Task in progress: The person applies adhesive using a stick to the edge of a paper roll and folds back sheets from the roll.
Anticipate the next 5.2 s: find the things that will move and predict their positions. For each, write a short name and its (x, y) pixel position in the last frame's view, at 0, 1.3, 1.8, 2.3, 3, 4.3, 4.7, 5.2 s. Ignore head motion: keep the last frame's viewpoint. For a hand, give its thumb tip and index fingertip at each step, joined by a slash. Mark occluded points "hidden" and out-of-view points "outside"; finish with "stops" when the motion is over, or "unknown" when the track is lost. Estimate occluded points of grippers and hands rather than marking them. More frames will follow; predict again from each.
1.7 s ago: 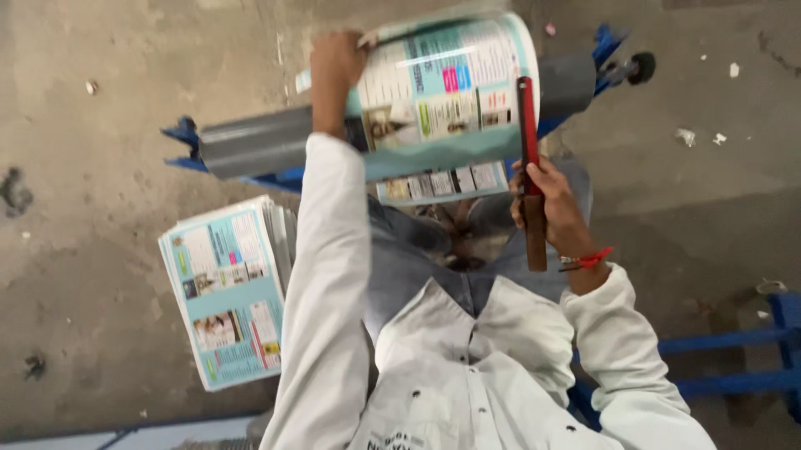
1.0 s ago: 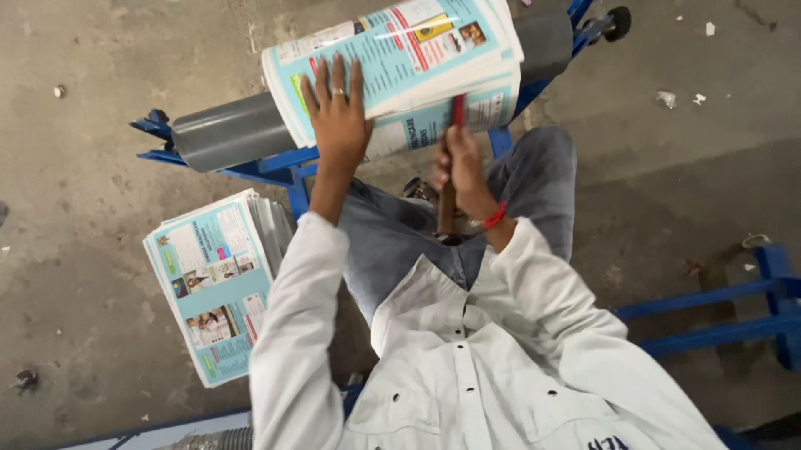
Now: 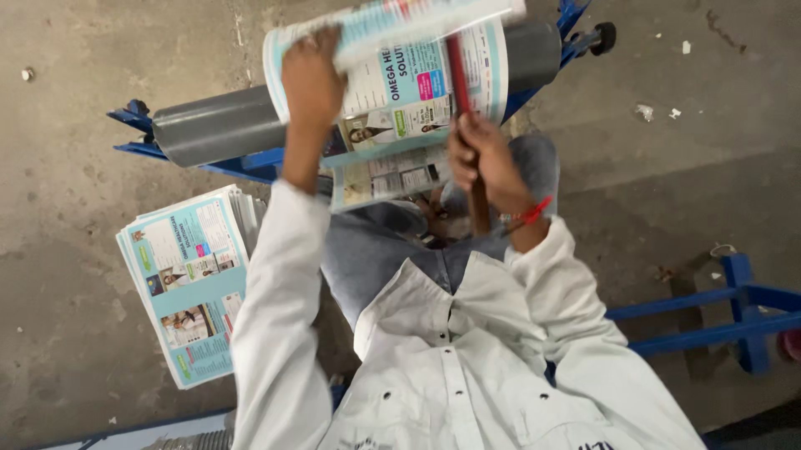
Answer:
red blade with wooden handle: (467, 131) (501, 89) (451, 140) (490, 105) (516, 92) (512, 77) (445, 170) (424, 165)
left hand: (347, 68)/(338, 23) (367, 68)/(348, 35) (352, 68)/(345, 23) (367, 104)/(361, 63) (365, 94)/(355, 51) (339, 68)/(327, 25) (342, 108)/(328, 67) (341, 115)/(339, 79)
right hand: (473, 112)/(462, 128) (505, 76)/(494, 87) (457, 125)/(447, 142) (492, 89)/(484, 102) (509, 84)/(501, 83) (516, 63)/(503, 77) (444, 142)/(437, 159) (434, 131)/(425, 146)

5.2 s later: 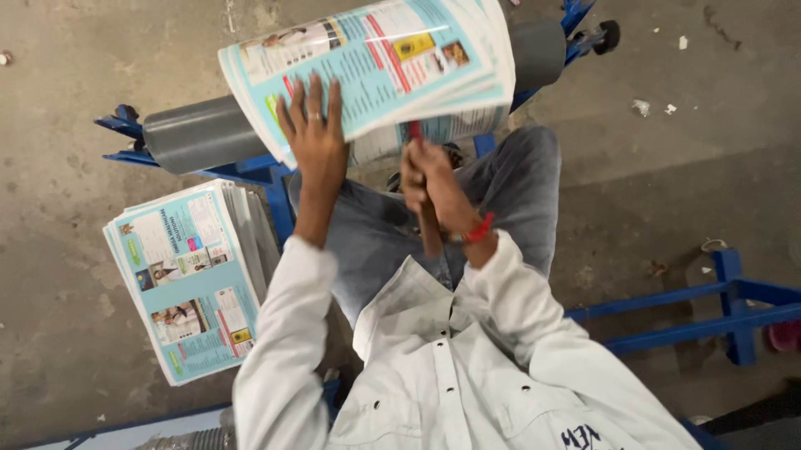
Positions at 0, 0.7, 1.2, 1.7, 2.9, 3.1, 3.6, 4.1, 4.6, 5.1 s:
red blade with wooden handle: (421, 169) (429, 135) (513, 70) (486, 83) (476, 280) stops
bunch of laminated turquoise printed sheets: (369, 69) (377, 59) (391, 49) (396, 58) (384, 76) (385, 105) (448, 101) (436, 104) (379, 171) (362, 124)
left hand: (332, 115)/(330, 79) (340, 99)/(337, 64) (347, 54)/(331, 10) (330, 36)/outside (350, 140)/(356, 106) (361, 193)/(369, 156) (332, 203)/(300, 190) (329, 210)/(322, 176) (272, 253)/(261, 232) (263, 238)/(265, 223)
right hand: (430, 133)/(421, 149) (445, 103)/(432, 118) (508, 48)/(496, 62) (484, 71)/(473, 84) (558, 87)/(538, 92) (513, 73)/(504, 75) (510, 197)/(502, 165) (438, 200)/(423, 175) (477, 234)/(497, 207) (482, 81)/(494, 55)

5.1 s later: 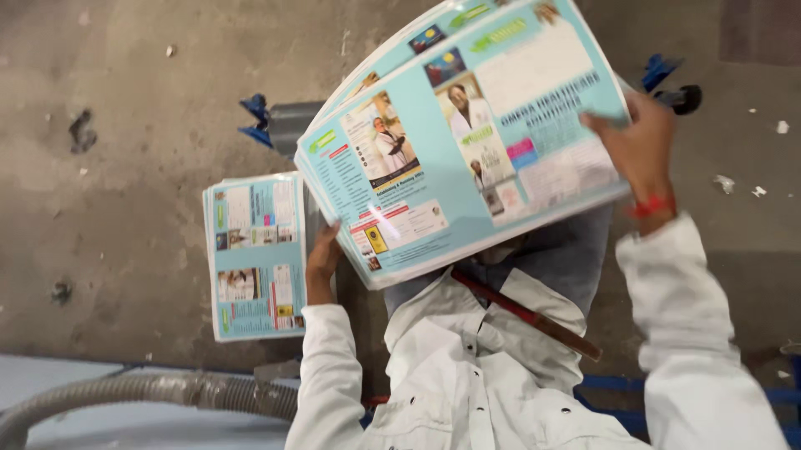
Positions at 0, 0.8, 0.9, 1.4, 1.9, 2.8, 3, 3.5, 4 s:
bunch of laminated turquoise printed sheets: (461, 144) (468, 157) (489, 170) (481, 232) (500, 61) (493, 80) (487, 91) (554, 147) (484, 155)
left hand: (340, 223)/(343, 213) (357, 191)/(345, 166) (356, 179)/(344, 150) (363, 180)/(357, 153) (432, 186)/(440, 164) (455, 199)/(449, 187) (442, 179)/(432, 157) (494, 37)/(464, 20) (362, 190)/(355, 178)
right hand: (583, 125)/(599, 108) (615, 78)/(610, 69) (681, 111)/(690, 80) (620, 200)/(626, 170) (646, 37)/outside (503, 1)/outside (608, 63)/(604, 44) (626, 227)/(619, 220) (603, 213)/(617, 189)

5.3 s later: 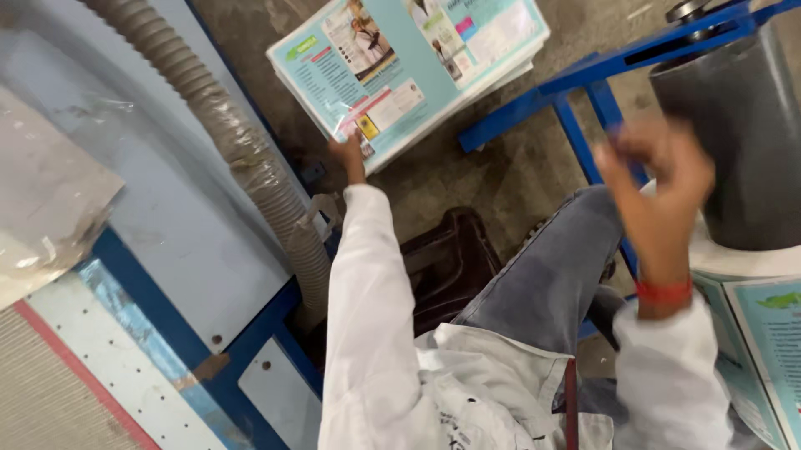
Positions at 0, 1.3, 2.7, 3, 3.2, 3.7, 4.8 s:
red blade with wooden handle: (571, 419) (648, 410) (750, 366) (790, 371) outside (797, 374) (769, 365)
bunch of laminated turquoise printed sheets: (411, 60) (548, 151) stops
bunch of laminated turquoise printed sheets: (757, 344) outside hidden outside outside outside outside
left hand: (353, 119)/(345, 117) (795, 279)/outside unknown
right hand: (599, 161)/(624, 145) (668, 428)/(656, 416) (787, 378)/(766, 376) outside outside outside outside/(784, 381)

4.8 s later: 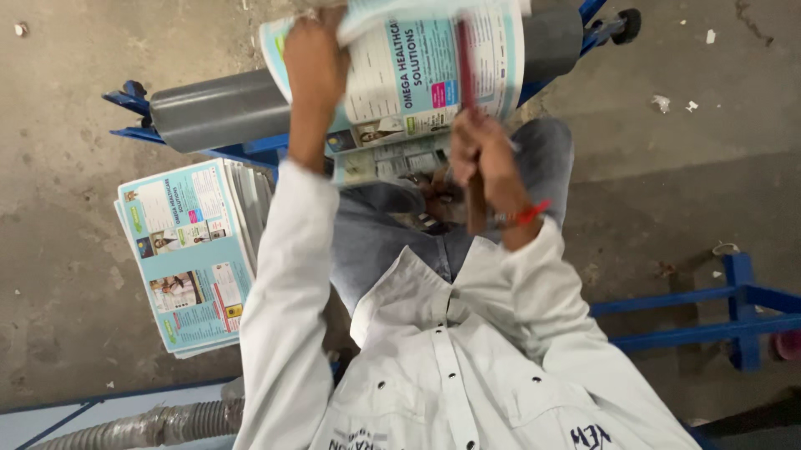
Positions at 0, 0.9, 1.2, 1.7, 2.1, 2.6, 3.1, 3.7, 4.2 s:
red blade with wooden handle: (471, 125) (510, 78) (497, 167) (446, 169) (506, 109) (429, 176) (509, 117) (457, 178) (516, 109)
bunch of laminated turquoise printed sheets: (403, 69) (401, 56) (388, 59) (399, 62) (408, 64) (397, 60) (409, 47) (408, 59) (402, 71)
left hand: (344, 56)/(345, 13) (349, 68)/(348, 18) (351, 114)/(359, 67) (380, 121)/(366, 71) (349, 17)/outside (360, 95)/(354, 36) (355, 50)/(351, 4) (366, 111)/(367, 61) (353, 50)/(351, 21)
right hand: (475, 112)/(470, 132) (502, 66)/(494, 81) (498, 132)/(489, 145) (444, 151)/(437, 164) (500, 94)/(491, 108) (428, 136)/(428, 152) (517, 113)/(505, 120) (449, 157)/(448, 174) (515, 95)/(507, 109)

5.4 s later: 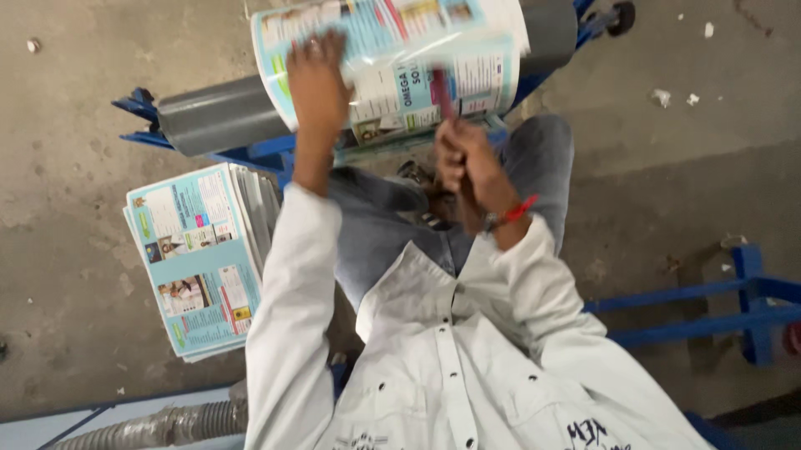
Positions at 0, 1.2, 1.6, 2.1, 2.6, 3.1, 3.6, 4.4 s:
red blade with wooden handle: (454, 150) (517, 82) (442, 147) (499, 252) (490, 310) stops
bunch of laminated turquoise printed sheets: (390, 63) (400, 76) (398, 66) (393, 74) (386, 115) (428, 135) (444, 170) (397, 183)
left hand: (351, 79)/(340, 36) (364, 75)/(352, 47) (361, 100)/(361, 67) (342, 104)/(350, 67) (365, 200)/(370, 167) (343, 211)/(320, 201) (301, 223)/(302, 213) (268, 210)/(285, 201)
right hand: (453, 125)/(451, 141) (518, 76)/(509, 89) (442, 117)/(436, 130) (494, 251)/(486, 248) (509, 80)/(481, 87) (504, 213)/(496, 190) (396, 322)/(390, 308) (520, 161)/(522, 153)

